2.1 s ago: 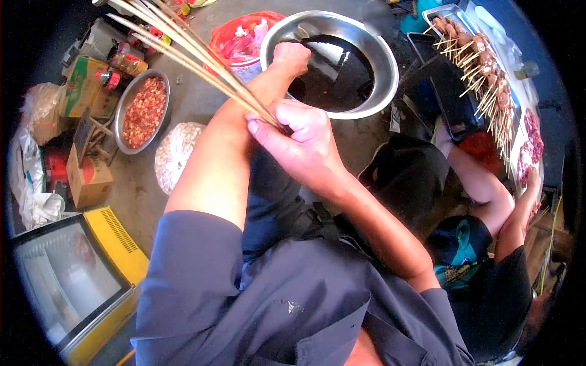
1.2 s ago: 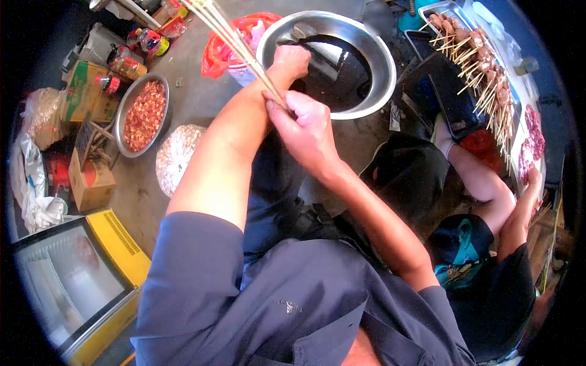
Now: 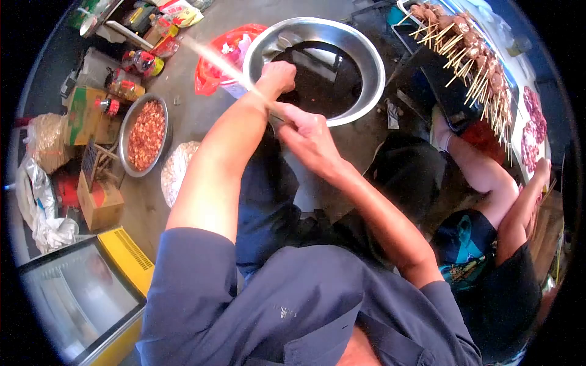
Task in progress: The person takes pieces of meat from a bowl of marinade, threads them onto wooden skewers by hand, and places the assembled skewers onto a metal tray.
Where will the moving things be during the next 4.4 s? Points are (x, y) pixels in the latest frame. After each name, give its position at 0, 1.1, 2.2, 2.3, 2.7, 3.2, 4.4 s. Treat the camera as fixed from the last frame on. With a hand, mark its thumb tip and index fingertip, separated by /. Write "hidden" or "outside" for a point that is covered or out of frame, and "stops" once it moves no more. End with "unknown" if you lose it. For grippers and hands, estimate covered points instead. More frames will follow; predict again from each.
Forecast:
bunch of wooden skewers: (233, 75) (354, 59) (374, 72) (370, 73) (364, 75) (362, 75) (354, 69)
marinated chicken wing: hidden (357, 87) (324, 67) (318, 62) (312, 56) (315, 40) (309, 26)
single wooden skewer: hidden hidden (355, 68) (349, 66) (339, 69) (339, 79) (329, 69)
left hand: (286, 82)/(285, 78) (353, 91)/(355, 83) (326, 65)/(333, 63) (324, 60)/(329, 56) (314, 59)/(320, 48) (311, 37)/(322, 32) (315, 24)/(321, 27)
right hand: (283, 126)/(272, 108) (352, 102)/(344, 98) (359, 108)/(357, 107) (355, 111)/(355, 110) (346, 114)/(348, 117) (347, 110)/(345, 115) (341, 108)/(339, 109)

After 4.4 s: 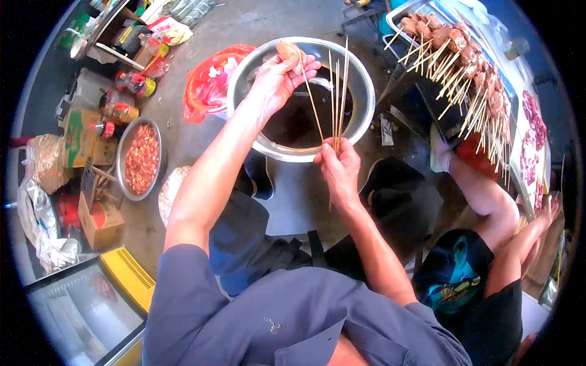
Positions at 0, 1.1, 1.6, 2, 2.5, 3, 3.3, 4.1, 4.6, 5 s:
bunch of wooden skewers: (339, 101) (352, 107) (366, 106) (342, 92) (324, 99) (324, 100) (322, 99) (333, 104) (343, 102) (342, 96)
marinated chicken wing: (289, 55) (313, 76) (332, 105) (326, 95) (277, 59) (271, 54) (275, 54) (301, 73) (321, 98) (305, 75)
single wooden skewer: (312, 102) (325, 119) (339, 105) (320, 97) (281, 86) (280, 82) (280, 82) (299, 94) (313, 117) (303, 99)
single wooden skewer: hidden hidden hidden (334, 91) (312, 97) (304, 106) (301, 103) (314, 111) (327, 117) (316, 96)
left hand: (296, 52)/(302, 55) (320, 80)/(324, 80) (338, 105)/(341, 105) (328, 88)/(332, 88) (279, 51)/(284, 49) (270, 45)/(278, 44) (272, 45)/(280, 45) (298, 64)/(304, 64) (323, 92)/(325, 94) (305, 69)/(311, 70)
right hand: (326, 145)/(324, 146) (331, 149)/(329, 150) (340, 136)/(337, 138) (331, 136)/(329, 139) (325, 143)/(320, 143) (321, 148)/(320, 150) (321, 149)/(319, 151) (320, 150)/(317, 151) (326, 144)/(323, 146) (332, 139)/(327, 142)

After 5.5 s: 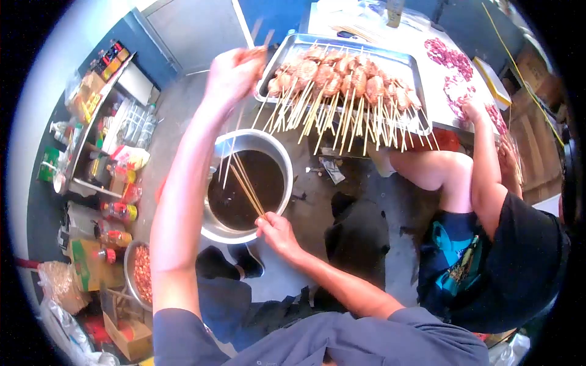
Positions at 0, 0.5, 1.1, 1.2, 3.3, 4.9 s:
bunch of wooden skewers: (247, 186) (251, 188) (199, 194) (188, 197) (181, 218) (181, 217)
marinated chicken wing: (254, 60) (335, 56) hidden hidden hidden hidden
single wooden skewer: (238, 110) (302, 96) hidden hidden hidden hidden
single wooden skewer: (245, 114) (311, 97) hidden hidden hidden hidden
left hand: (260, 62)/(260, 57) (335, 52)/(327, 42) (229, 208)/(229, 199) (235, 209)/(233, 200) (231, 203)/(237, 202) (236, 208)/(233, 200)
right hand: (260, 220)/(260, 227) (262, 220)/(263, 226) (238, 225)/(238, 217) (232, 227)/(230, 218) (221, 233)/(221, 228) (220, 234)/(218, 227)

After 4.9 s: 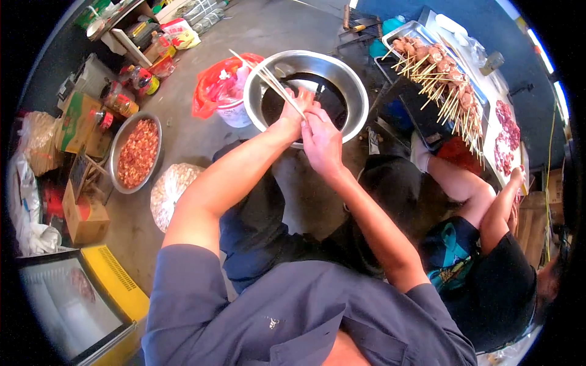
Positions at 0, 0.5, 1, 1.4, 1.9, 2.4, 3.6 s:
bunch of wooden skewers: (272, 84) (265, 81) (266, 80) (271, 78) (272, 78) (373, 33) (464, 62)
left hand: (309, 115)/(309, 106) (306, 109)/(305, 105) (309, 113)/(304, 112) (316, 114)/(313, 112) (322, 114)/(319, 113) (318, 120)/(317, 110) (317, 88)/(320, 83)
right hand: (306, 122)/(305, 115) (298, 122)/(296, 116) (297, 123)/(295, 118) (299, 123)/(298, 115) (303, 125)/(301, 119) (405, 104)/(398, 105) (479, 75)/(481, 75)

